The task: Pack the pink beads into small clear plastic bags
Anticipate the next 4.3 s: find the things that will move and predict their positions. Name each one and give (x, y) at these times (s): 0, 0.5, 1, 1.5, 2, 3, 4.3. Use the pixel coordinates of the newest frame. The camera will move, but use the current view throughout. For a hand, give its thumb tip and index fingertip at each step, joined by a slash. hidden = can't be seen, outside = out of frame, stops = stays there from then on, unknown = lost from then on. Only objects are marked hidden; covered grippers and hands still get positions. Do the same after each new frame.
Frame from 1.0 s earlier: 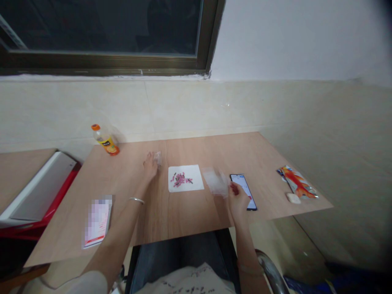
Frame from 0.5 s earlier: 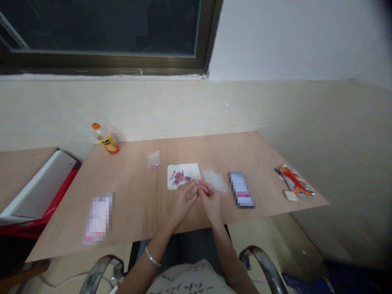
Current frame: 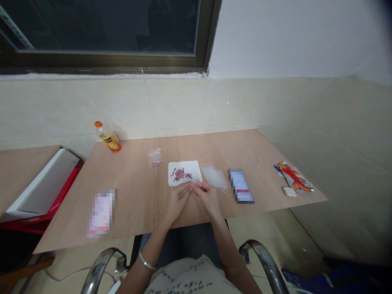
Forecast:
small clear plastic zip bag: (192, 188) (185, 185) (180, 181) (177, 192) (163, 183) (170, 184) (172, 186)
left hand: (192, 189)/(195, 183) (181, 186)/(183, 186) (179, 187)/(180, 186) (177, 201)/(180, 181) (168, 187)/(162, 178) (176, 188)/(172, 180) (179, 190)/(174, 180)
right hand: (191, 185)/(191, 187) (186, 185)/(185, 188) (184, 185)/(179, 183) (179, 196)/(177, 187) (174, 174)/(172, 171) (175, 175)/(172, 173) (186, 172)/(185, 171)

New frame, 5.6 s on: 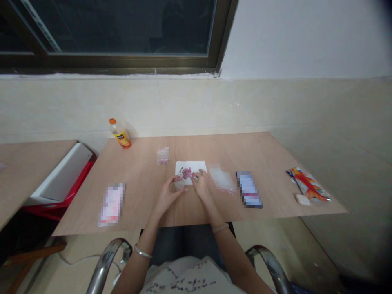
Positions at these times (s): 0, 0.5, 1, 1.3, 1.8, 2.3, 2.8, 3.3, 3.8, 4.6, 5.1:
right hand: (193, 177)/(192, 176) (194, 176)/(193, 176) (185, 179)/(184, 178) (184, 180)/(183, 179) (198, 175)/(195, 174) (199, 177)/(195, 175) (198, 176)/(196, 174) (197, 176)/(193, 175) (196, 171)/(194, 169) (191, 178)/(190, 177) (187, 178)/(185, 178)

